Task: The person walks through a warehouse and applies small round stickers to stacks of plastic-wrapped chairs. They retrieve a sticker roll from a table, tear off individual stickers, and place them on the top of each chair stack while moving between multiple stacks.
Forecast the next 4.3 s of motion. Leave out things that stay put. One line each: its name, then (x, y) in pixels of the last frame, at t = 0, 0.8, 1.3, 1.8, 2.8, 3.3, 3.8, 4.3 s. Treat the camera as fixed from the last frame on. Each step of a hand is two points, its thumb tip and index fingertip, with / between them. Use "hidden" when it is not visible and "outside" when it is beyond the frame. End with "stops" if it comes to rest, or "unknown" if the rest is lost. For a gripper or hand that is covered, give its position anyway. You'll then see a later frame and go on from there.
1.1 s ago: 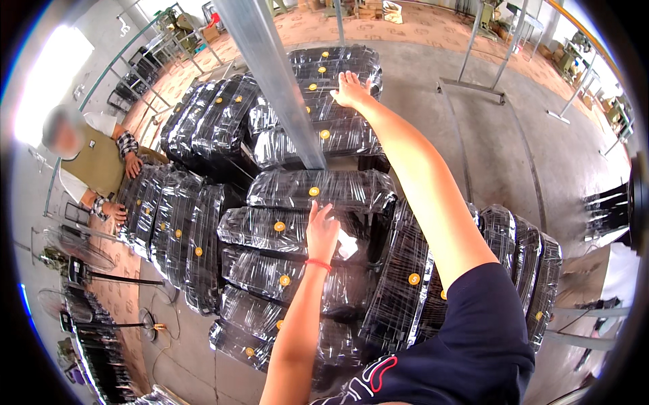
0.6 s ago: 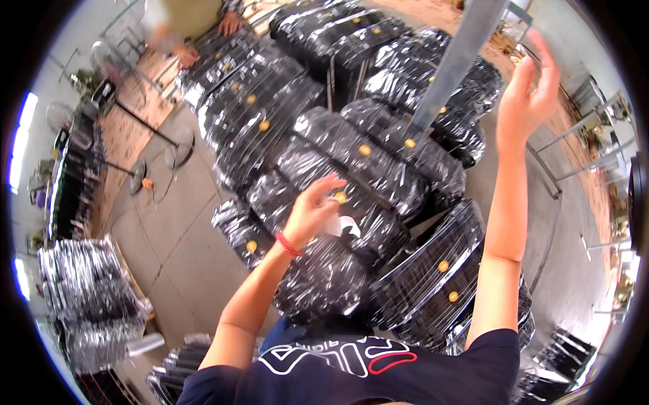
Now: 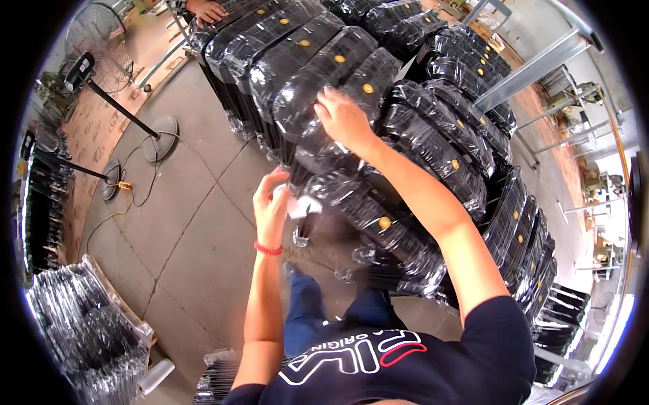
white sticker roll strip: (302, 206) (212, 137) (193, 98) (192, 47) (276, 11) (266, 21) (273, 11) (266, 91)
left hand: (286, 189)/(288, 175) (205, 123)/(208, 107) (188, 84)/(192, 73) (188, 38)/(190, 28) (281, 5)/outside (272, 15)/(290, 8) (285, 4)/(294, 13) (259, 97)/(286, 75)
right hand: (314, 117)/(321, 96) (229, 84)/(243, 61) (214, 69)/(224, 53) (189, 29)/(195, 23) outside (395, 21)/(408, 21) (275, 4)/(301, 1) (259, 82)/(277, 88)

